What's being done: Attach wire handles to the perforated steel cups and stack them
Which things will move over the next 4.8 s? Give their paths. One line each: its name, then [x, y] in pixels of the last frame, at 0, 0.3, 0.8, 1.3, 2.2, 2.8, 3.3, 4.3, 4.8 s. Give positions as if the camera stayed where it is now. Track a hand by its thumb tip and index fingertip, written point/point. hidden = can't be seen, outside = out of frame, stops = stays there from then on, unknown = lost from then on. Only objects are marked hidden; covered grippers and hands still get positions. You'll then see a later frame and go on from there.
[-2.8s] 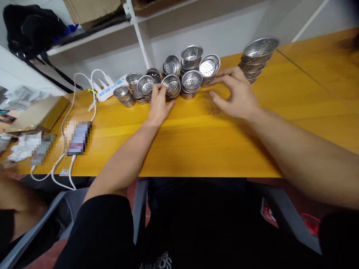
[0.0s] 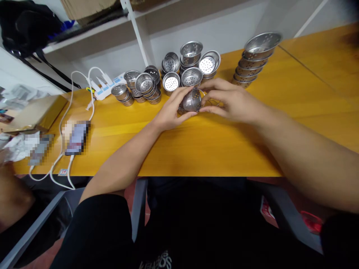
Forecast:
perforated steel cup: [192, 100] [192, 102] [192, 104] [185, 96] [204, 93] [192, 115] stops
perforated steel cup: [182, 111] [182, 111] [182, 111] [182, 111] [184, 106] [185, 97] [188, 102] [188, 102] [184, 100]
left hand: [195, 119]/[196, 88] [195, 121]/[197, 91] [196, 120]/[197, 93] [190, 109]/[186, 83] [189, 116]/[181, 90] [190, 113]/[182, 83] [194, 115]/[191, 88] [196, 114]/[193, 90] [193, 117]/[186, 89]
right hand: [199, 113]/[194, 108] [201, 113]/[202, 111] [203, 112]/[198, 110] [208, 102]/[209, 99] [207, 98]/[210, 98] [196, 115]/[195, 114] [190, 119]/[181, 112] [191, 112]/[191, 108] [200, 106]/[201, 104]

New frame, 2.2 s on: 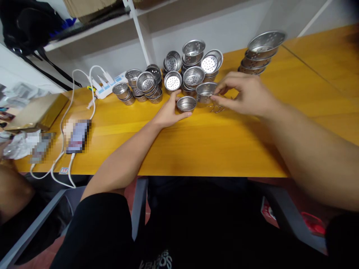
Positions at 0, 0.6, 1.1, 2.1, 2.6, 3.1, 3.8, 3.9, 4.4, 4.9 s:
perforated steel cup: [206, 93] [194, 115] [194, 115] [194, 115] [194, 115] [194, 115] hidden hidden hidden hidden
perforated steel cup: [186, 105] [187, 97] [190, 101] [190, 101] [185, 100] [191, 101] [192, 104] [192, 104] [191, 108] [191, 108]
left hand: [190, 116]/[182, 90] [192, 112]/[184, 83] [195, 115]/[192, 88] [197, 114]/[194, 90] [194, 116]/[187, 88] [194, 114]/[189, 91] [195, 116]/[192, 96] [195, 117]/[192, 95] [192, 107]/[189, 95] [189, 103]/[187, 93]
right hand: [209, 98]/[211, 98] [198, 115]/[196, 113] [192, 119]/[182, 112] [193, 111]/[192, 107] [202, 106]/[202, 103] [207, 110]/[214, 105] [198, 108]/[197, 96] [199, 103]/[196, 88] [194, 103]/[188, 95] [193, 105]/[185, 98]

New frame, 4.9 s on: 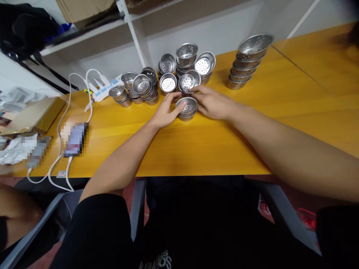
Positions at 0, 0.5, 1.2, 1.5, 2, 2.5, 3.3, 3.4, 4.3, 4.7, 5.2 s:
perforated steel cup: [190, 81] [192, 81] [194, 82] [193, 84] [192, 83] [195, 72] [185, 96] [185, 95] [180, 92] [183, 97] [186, 104]
left hand: [184, 104]/[183, 95] [180, 102]/[175, 88] [182, 102]/[181, 90] [182, 102]/[184, 95] [182, 101]/[187, 98] [180, 99]/[185, 94] [187, 113]/[185, 81] [187, 112]/[185, 81] [184, 110]/[177, 79] [183, 109]/[182, 91] [187, 117]/[184, 97]
right hand: [189, 106]/[181, 100] [193, 108]/[183, 102] [194, 105]/[187, 100] [195, 104]/[188, 101] [196, 94]/[191, 93] [195, 98]/[185, 92] [188, 113]/[184, 102] [190, 110]/[187, 102] [192, 105]/[192, 100] [201, 112]/[209, 107] [194, 114]/[187, 98]

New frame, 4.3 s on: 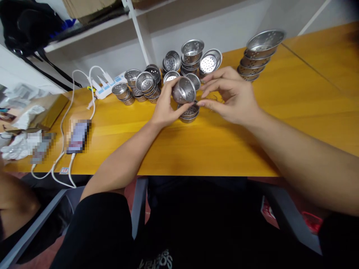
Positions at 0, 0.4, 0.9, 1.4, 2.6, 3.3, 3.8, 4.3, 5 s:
perforated steel cup: [184, 90] [187, 96] [190, 102] [190, 102] [195, 106] stops
perforated steel cup: [194, 80] [194, 80] [194, 80] [194, 80] [194, 85] [210, 68] [186, 89] [188, 93] [190, 91]
perforated steel cup: hidden hidden hidden hidden hidden [200, 78] [175, 102] stops
left hand: [187, 109]/[180, 77] [187, 107]/[185, 89] [190, 116]/[187, 95] [194, 122]/[192, 96] [191, 111]/[194, 99] [176, 94]/[184, 90] [187, 111]/[183, 74] [194, 110]/[188, 79] [193, 112]/[187, 79]
right hand: [197, 104]/[196, 99] [205, 111]/[213, 107] [197, 113]/[191, 96] [191, 116]/[189, 116] [193, 103]/[186, 91] [204, 83]/[199, 82] [189, 112]/[182, 103] [197, 108]/[194, 101] [206, 101]/[205, 100]

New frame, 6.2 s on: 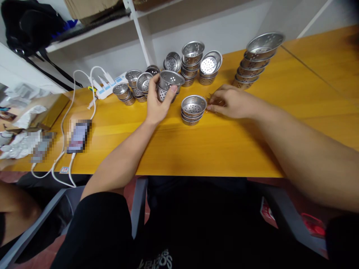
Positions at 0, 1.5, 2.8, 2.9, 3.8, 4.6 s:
perforated steel cup: [171, 80] [199, 102] [199, 102] [199, 102] [199, 102] hidden
perforated steel cup: [165, 94] [188, 87] [190, 97] [189, 92] [192, 86] [196, 93]
left hand: [172, 88]/[166, 73] [187, 107]/[168, 73] [194, 114]/[193, 78] [191, 114]/[188, 76] [186, 102]/[179, 71] [191, 107]/[188, 78]
right hand: [202, 109]/[210, 106] [199, 104]/[195, 83] [195, 116]/[192, 89] [200, 104]/[200, 79] [206, 100]/[200, 74] [197, 113]/[186, 92]

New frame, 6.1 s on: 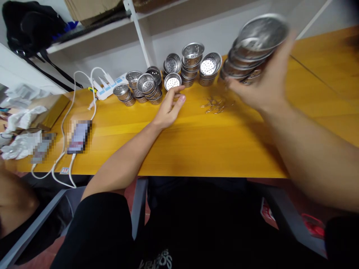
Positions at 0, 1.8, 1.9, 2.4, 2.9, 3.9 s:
perforated steel cup: [263, 36] [301, 43] stops
perforated steel cup: [209, 66] [209, 66] [209, 66] [209, 66] [209, 66] [215, 73]
left hand: [181, 100]/[185, 88] [186, 108]/[180, 95] [186, 108]/[180, 96] [185, 109]/[181, 97] stops
right hand: [222, 85]/[269, 20] [272, 48]/[282, 22] [229, 77]/[234, 51] [203, 96]/[211, 74] [204, 92]/[211, 74] [214, 92]/[213, 83]

